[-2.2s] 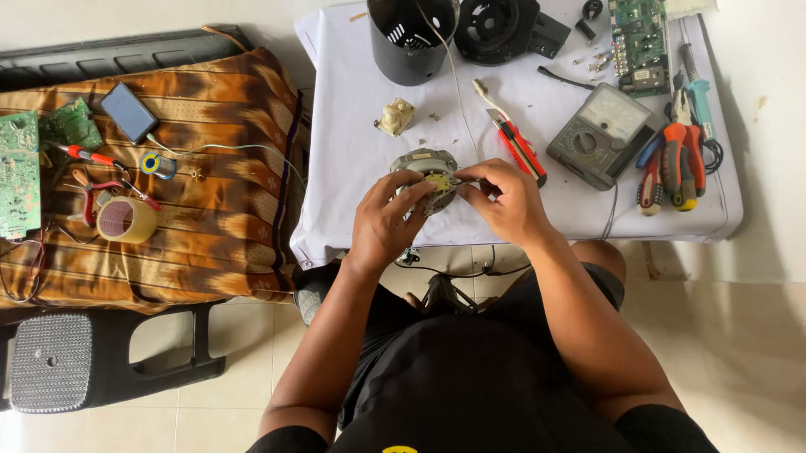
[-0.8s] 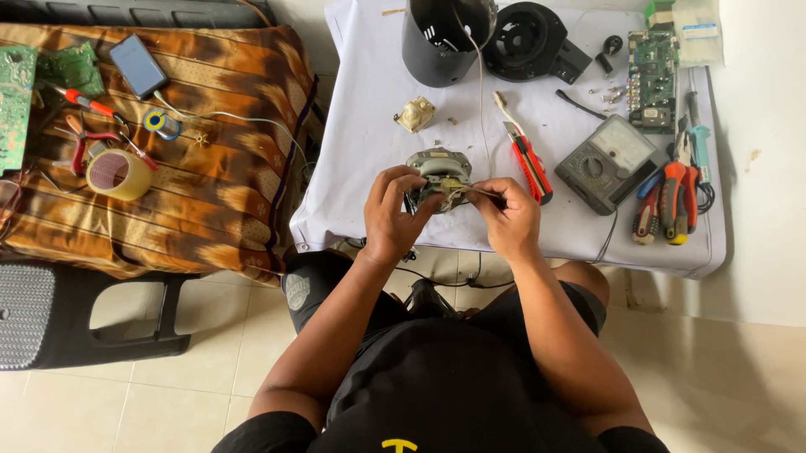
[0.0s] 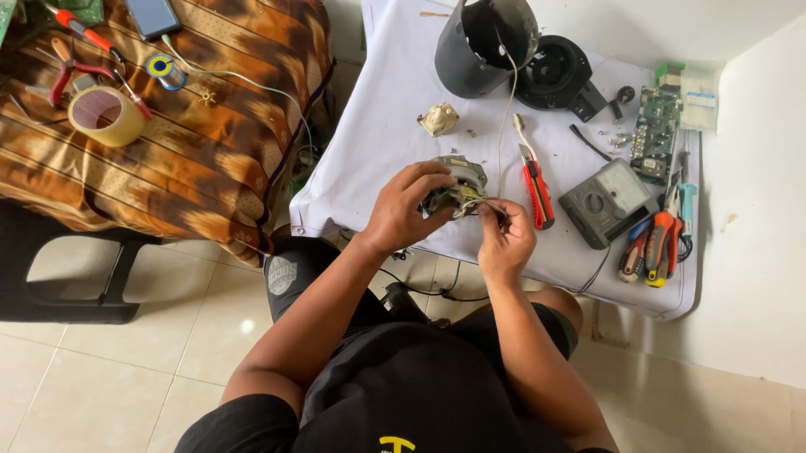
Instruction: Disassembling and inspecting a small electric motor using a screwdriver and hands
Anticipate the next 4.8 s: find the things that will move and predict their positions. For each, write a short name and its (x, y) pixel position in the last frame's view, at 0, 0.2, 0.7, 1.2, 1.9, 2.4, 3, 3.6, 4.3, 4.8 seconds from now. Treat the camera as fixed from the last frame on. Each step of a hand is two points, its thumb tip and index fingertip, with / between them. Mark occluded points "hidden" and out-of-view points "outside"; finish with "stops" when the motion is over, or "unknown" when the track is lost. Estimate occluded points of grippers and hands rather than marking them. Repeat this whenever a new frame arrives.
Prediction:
gray metal electric motor: (456, 182) (458, 184) (465, 182) (466, 185) (460, 199) (468, 218) (481, 222) (482, 223) stops
cream plastic gearbox with metal bracket: (463, 199) (465, 198) (472, 199) (467, 196) (463, 188) (472, 172) (489, 177) (554, 164) (586, 159) (505, 179)
left hand: (457, 203)/(455, 181) (462, 195)/(461, 185) (459, 195)/(464, 186) (455, 195)/(458, 180) (452, 197)/(455, 160) (472, 188)/(466, 178) (484, 200)/(471, 179) (483, 202)/(472, 181) (482, 204)/(473, 179) (493, 213)/(489, 172)
right hand: (482, 203)/(490, 202) (482, 201)/(490, 201) (502, 210)/(507, 208) (486, 206)/(492, 197) (482, 193)/(487, 179) (486, 179)/(489, 165) (495, 192)/(491, 159) (535, 172)/(566, 153) (567, 168)/(597, 146) (497, 190)/(521, 176)

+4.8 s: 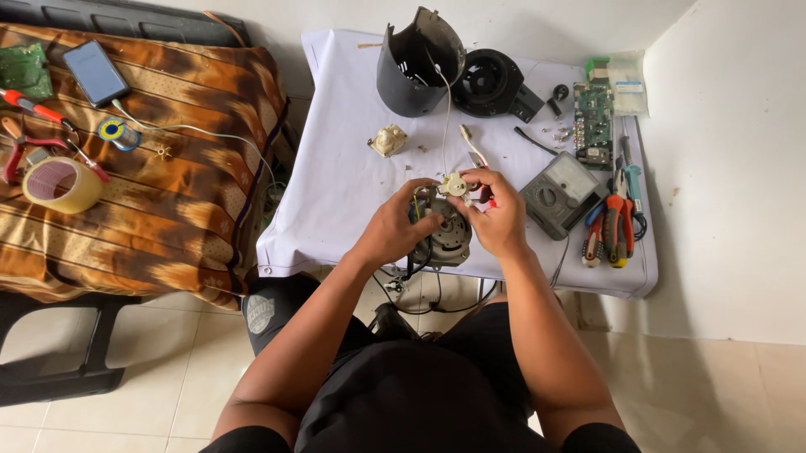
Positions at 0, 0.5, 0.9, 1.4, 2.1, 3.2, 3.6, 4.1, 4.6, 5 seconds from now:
gray metal electric motor: (441, 234) (437, 235) (433, 231) (433, 235) (428, 233) (414, 229) (427, 220) stops
cream plastic gearbox with metal bracket: (453, 185) (444, 188) (437, 184) (437, 191) (426, 202) (408, 237) (436, 213) (442, 223) (452, 224) (433, 221)
left hand: (445, 218)/(437, 180) (435, 193)/(432, 184) (423, 192)/(419, 185) (428, 200)/(425, 185) (411, 209)/(412, 193) (395, 233)/(401, 225) (422, 217)/(421, 213) (427, 226)/(421, 227) (433, 249)/(436, 230) (424, 236)/(413, 192)
right hand: (448, 196)/(467, 180) (453, 198)/(461, 183) (454, 201)/(458, 179) (450, 202)/(451, 189) (453, 226)/(454, 221) (425, 254)/(449, 210) (443, 256)/(468, 218) (426, 281)/(430, 268) (463, 234)/(466, 220) (444, 228)/(446, 213)

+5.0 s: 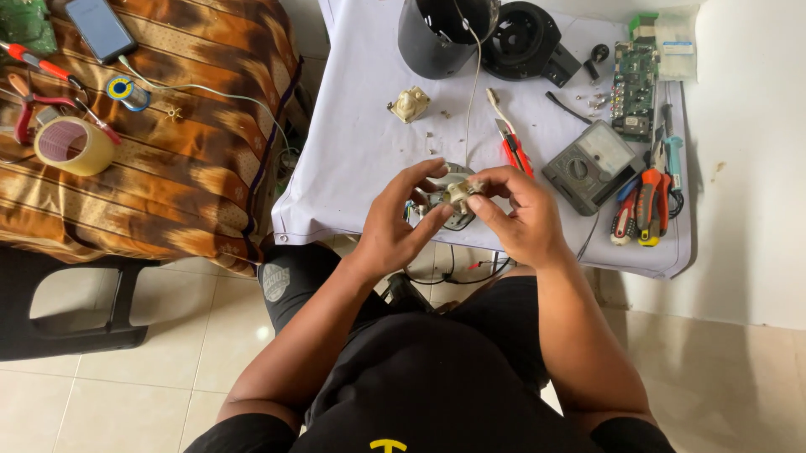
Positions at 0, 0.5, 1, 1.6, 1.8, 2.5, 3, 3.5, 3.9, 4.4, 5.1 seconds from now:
cream plastic gearbox with metal bracket: (460, 191) (447, 216) (447, 209) (445, 207) (445, 207) (447, 209) (447, 204) (443, 202) (435, 200) stops
left hand: (450, 207)/(440, 159) (441, 228)/(428, 216) (442, 214)/(434, 206) (434, 212)/(425, 204) (434, 210)/(425, 205) (428, 206)/(428, 204) (429, 209)/(419, 207) (429, 204)/(412, 194) (417, 201)/(414, 181) (426, 204)/(422, 196) (398, 200)/(391, 204)
right hand: (471, 199)/(474, 183) (474, 219)/(485, 201) (478, 203)/(487, 193) (476, 205)/(481, 199) (476, 201)/(482, 196) (472, 201)/(478, 192) (478, 191)/(475, 180) (452, 206)/(449, 190) (447, 203)/(447, 187) (438, 207)/(456, 195) (447, 202)/(454, 207)

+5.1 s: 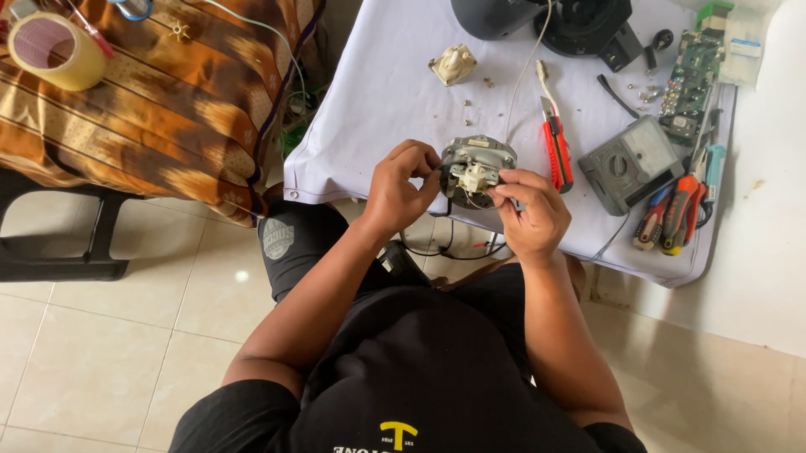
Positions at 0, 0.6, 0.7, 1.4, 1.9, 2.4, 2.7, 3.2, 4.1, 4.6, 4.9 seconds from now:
gray metal electric motor: (477, 167) (477, 167) (477, 167) (477, 167) (476, 167) (449, 164) (448, 163) (446, 159) stops
cream plastic gearbox with metal bracket: (475, 177) (480, 177) (482, 177) (491, 182) (477, 182) (430, 166) (423, 164) (421, 158) (409, 155) (407, 154) (402, 145)
small metal screw: (467, 122) (467, 122) (467, 122) (467, 122) (467, 122) (473, 131) (476, 138) (484, 152) hidden hidden hidden
left hand: (434, 170)/(426, 174) (466, 173)/(469, 169) (469, 175)/(472, 171) (480, 180)/(492, 176) (470, 187)/(477, 179) (426, 174)/(424, 165) (427, 169)/(414, 159) (427, 167)/(410, 155) (415, 165)/(397, 157) (411, 164)/(395, 154) (407, 158)/(389, 149)
right hand: (490, 182)/(497, 189) (499, 178)/(507, 177) (505, 177)/(514, 167) (512, 182)/(511, 178) (548, 165)/(546, 152) (481, 125)/(481, 120) (472, 119)/(472, 120) (493, 156)/(492, 148) (496, 125)/(503, 134) (551, 115)/(545, 115) (557, 133)/(554, 127)

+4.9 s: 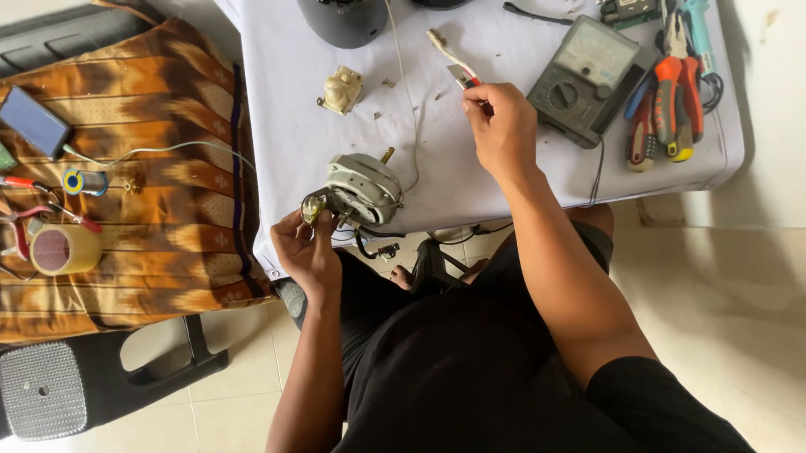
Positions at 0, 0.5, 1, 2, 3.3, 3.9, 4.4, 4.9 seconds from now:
cream plastic gearbox with metal bracket: (314, 208) (322, 207) (323, 207) (333, 213) (327, 230) stops
left hand: (324, 217)/(304, 218) (330, 213)/(308, 212) (329, 215)/(309, 214) (343, 220)/(319, 220) (338, 233)/(320, 226) (338, 238)/(319, 229) stops
right hand: (471, 105)/(465, 101) (425, 100)/(426, 99) (392, 91)/(396, 83) (358, 220)/(350, 211) (338, 224)/(337, 228) (334, 230)/(337, 230) (337, 227)/(338, 231) (338, 222)/(334, 215)

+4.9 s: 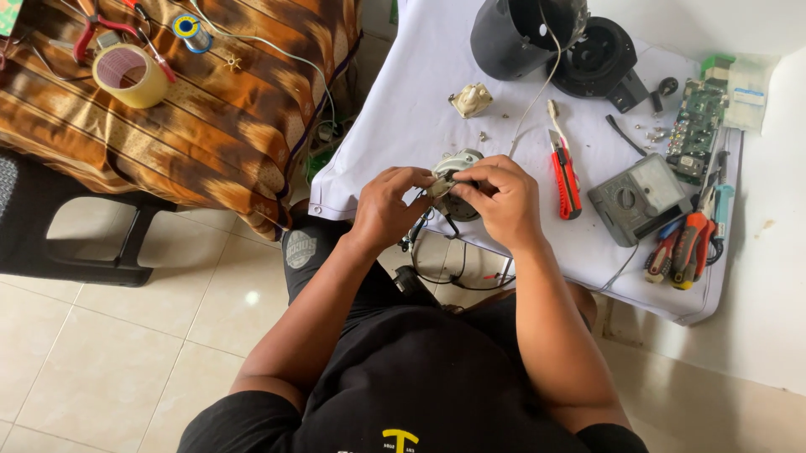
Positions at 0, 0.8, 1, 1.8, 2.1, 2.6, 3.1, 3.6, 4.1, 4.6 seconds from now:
cream plastic gearbox with metal bracket: (438, 187) (429, 187) (429, 185) (428, 180) (428, 180) (425, 184) (421, 173) stops
long screwdriver with black and yellow handle: (689, 266) (689, 266) (689, 266) (689, 266) (689, 266) (689, 266) (688, 267) (688, 269) (703, 341) (636, 410)
left hand: (432, 195)/(428, 184) (437, 193)/(425, 181) (437, 188)/(429, 170) (438, 178)/(435, 164) (434, 179)/(432, 165) (427, 175)/(432, 168) (427, 171)/(426, 166) (425, 167)/(421, 161) (431, 166)/(422, 164) (435, 171)/(430, 165)
right hand: (454, 183)/(459, 175) (447, 178)/(445, 169) (449, 176)/(447, 169) (450, 171)/(444, 164) (448, 168)/(443, 163) (451, 179)/(441, 178) (690, 230)/(698, 224) (681, 290)/(705, 258) (696, 358)/(685, 374) (637, 437)/(625, 419)

